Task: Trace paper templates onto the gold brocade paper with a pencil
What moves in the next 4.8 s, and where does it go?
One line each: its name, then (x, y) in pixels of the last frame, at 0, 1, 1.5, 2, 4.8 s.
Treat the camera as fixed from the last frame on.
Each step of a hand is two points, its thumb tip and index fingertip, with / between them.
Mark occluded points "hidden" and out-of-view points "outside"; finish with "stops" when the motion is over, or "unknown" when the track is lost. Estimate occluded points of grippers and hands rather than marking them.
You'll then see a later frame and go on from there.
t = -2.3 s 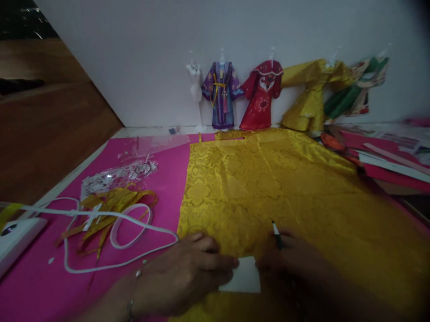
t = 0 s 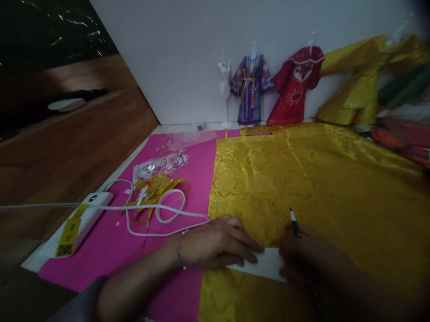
left hand: (250, 266)/(260, 269) (249, 266)/(263, 272) (247, 267)/(250, 260) (246, 266)/(251, 257) (247, 263)/(256, 270)

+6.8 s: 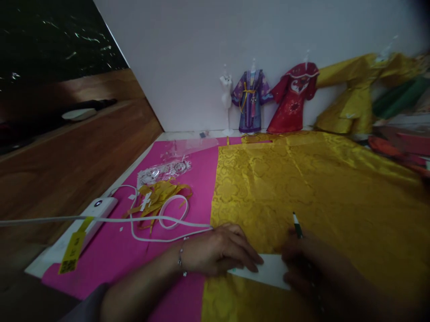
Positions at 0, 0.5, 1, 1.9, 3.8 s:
dark green pencil: (306, 258) (306, 259) (301, 265) (309, 268) hidden
left hand: (249, 268)/(261, 280) (250, 268)/(262, 283) (249, 268)/(259, 280) (241, 246)/(257, 265) (244, 247)/(257, 267)
right hand: (293, 271)/(288, 266) (294, 269)/(289, 267) (290, 281)/(276, 285) (288, 292)/(273, 282) unknown

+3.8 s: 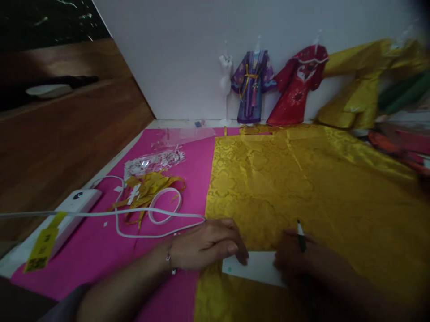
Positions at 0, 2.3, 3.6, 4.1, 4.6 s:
dark green pencil: hidden hidden (317, 266) (310, 270) (304, 267)
left hand: (243, 249)/(254, 267) (246, 263)/(250, 268) (242, 264)/(266, 278) (243, 266)/(265, 280) (247, 267)/(264, 283)

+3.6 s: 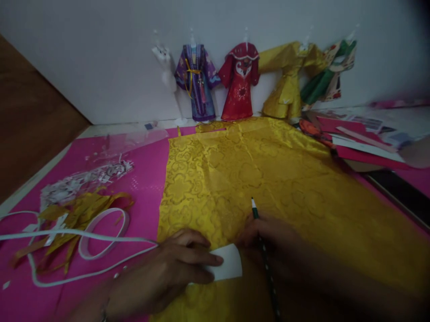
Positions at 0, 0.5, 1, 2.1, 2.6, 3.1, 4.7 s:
dark green pencil: (263, 252) (260, 258) (256, 255) (259, 247) (257, 245) (255, 249) (261, 263)
left hand: (198, 276)/(220, 283) (199, 277)/(219, 285) (201, 278)/(219, 289) (196, 281)/(210, 298) (197, 280)/(212, 294) (197, 278)/(214, 290) (195, 281)/(216, 290)
right hand: (250, 246)/(247, 252) (246, 253)/(242, 255) (244, 258)/(241, 259) (248, 258)/(240, 264) (248, 258)/(242, 264) (247, 258)/(241, 261) (251, 286)/(238, 279)

